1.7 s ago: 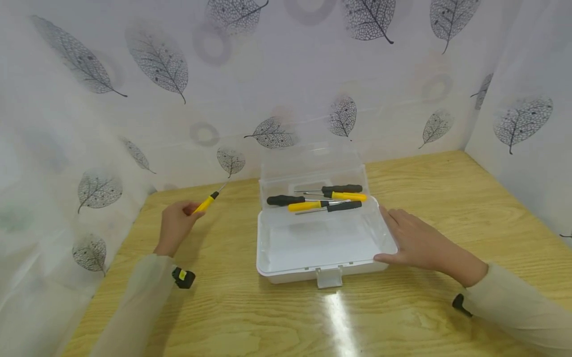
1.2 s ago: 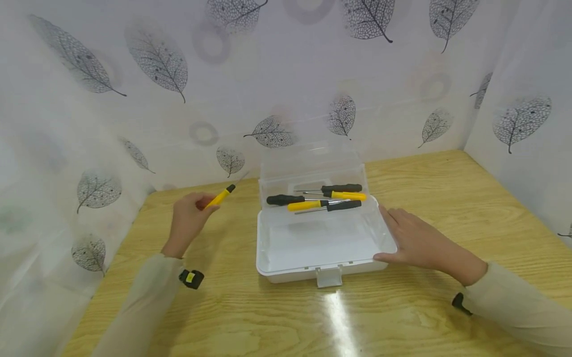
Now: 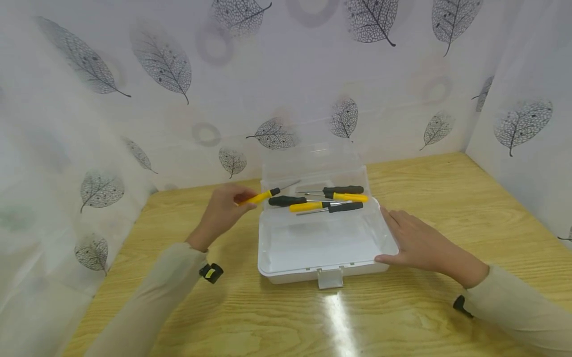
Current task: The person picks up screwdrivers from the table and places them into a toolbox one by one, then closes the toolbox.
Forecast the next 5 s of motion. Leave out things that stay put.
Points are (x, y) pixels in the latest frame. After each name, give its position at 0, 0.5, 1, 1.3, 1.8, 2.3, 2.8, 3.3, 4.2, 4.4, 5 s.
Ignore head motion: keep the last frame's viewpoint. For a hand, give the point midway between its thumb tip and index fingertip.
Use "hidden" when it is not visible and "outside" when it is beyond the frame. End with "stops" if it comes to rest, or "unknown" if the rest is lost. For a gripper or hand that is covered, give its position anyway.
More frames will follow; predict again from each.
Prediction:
yellow screwdriver with black collar: (265, 195) (281, 201) (289, 205) (293, 206) (295, 207) (295, 209) (297, 211) stops
left hand: (255, 201) (271, 206) (279, 210) (283, 211) (285, 211) (285, 213) stops

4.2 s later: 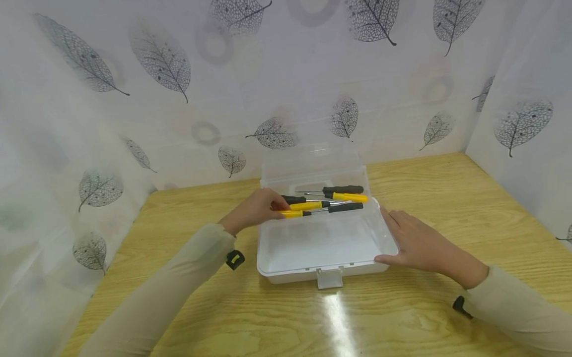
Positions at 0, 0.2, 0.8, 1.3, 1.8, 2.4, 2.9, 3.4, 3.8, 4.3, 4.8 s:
left hand: (287, 215) (286, 216) (286, 216) (286, 216) (286, 215) (284, 211) (271, 196) (254, 189) (247, 187) (254, 192) (254, 186)
right hand: (378, 234) (378, 234) (378, 234) (378, 234) (378, 234) (379, 235) (379, 234) (382, 198) (379, 177) (369, 176) (362, 173)

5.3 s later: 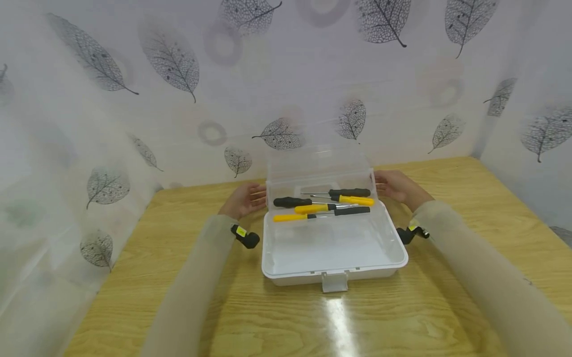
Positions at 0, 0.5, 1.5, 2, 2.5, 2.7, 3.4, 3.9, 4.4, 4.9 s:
white plastic toolbox with clear lid: (327, 226) (327, 226) (327, 225) (327, 224) (327, 221) (327, 221) (327, 218) (328, 212) stops
left hand: (262, 187) (266, 189) (266, 191) (266, 188) (266, 181) (267, 180) (264, 176) (264, 172) (263, 170) (258, 164)
right hand: (369, 175) (369, 175) (368, 175) (368, 172) (370, 167) (369, 165) (371, 160) (371, 156) (376, 155) (380, 154)

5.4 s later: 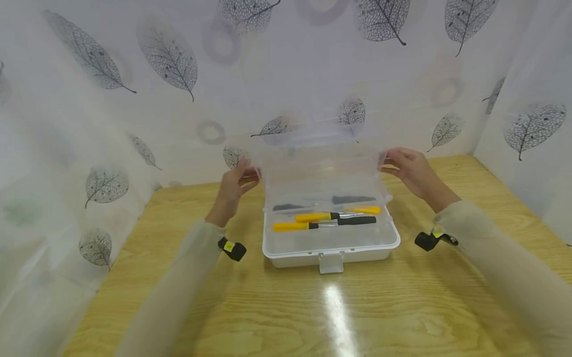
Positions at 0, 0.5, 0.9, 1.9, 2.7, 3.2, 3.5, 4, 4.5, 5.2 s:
left hand: (252, 166) (253, 174) (256, 181) (262, 197) (264, 207) (266, 213) (266, 214) (267, 215) (267, 216) (271, 201)
right hand: (386, 155) (389, 165) (392, 173) (395, 186) (393, 198) (390, 205) (391, 206) (390, 208) (391, 207) (397, 204)

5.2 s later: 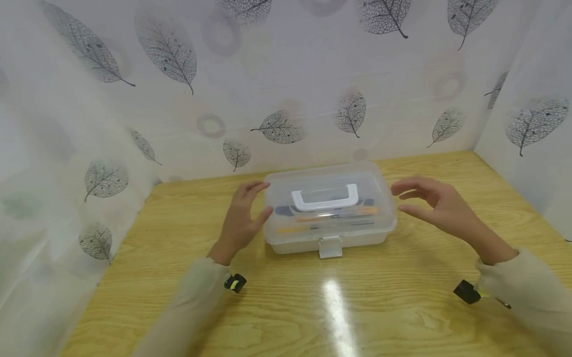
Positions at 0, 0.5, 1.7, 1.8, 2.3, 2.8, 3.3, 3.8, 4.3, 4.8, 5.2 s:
right hand: (397, 200) (348, 255) (346, 256) (347, 256) (348, 256) (349, 251) (347, 241) (343, 236) (340, 239) (339, 246) (341, 251)

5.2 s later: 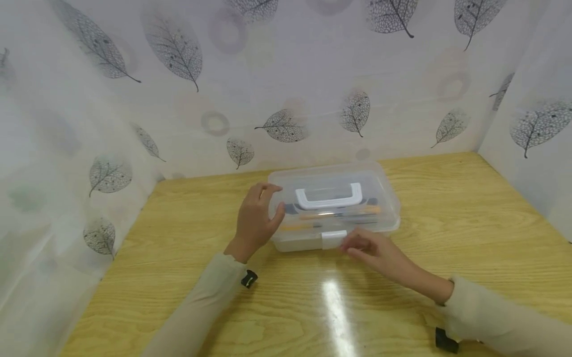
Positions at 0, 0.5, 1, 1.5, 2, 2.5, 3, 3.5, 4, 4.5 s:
right hand: (344, 250) (341, 243) (338, 244) (339, 248) (332, 227) (332, 222) (331, 220) (331, 220) (330, 219) (330, 232)

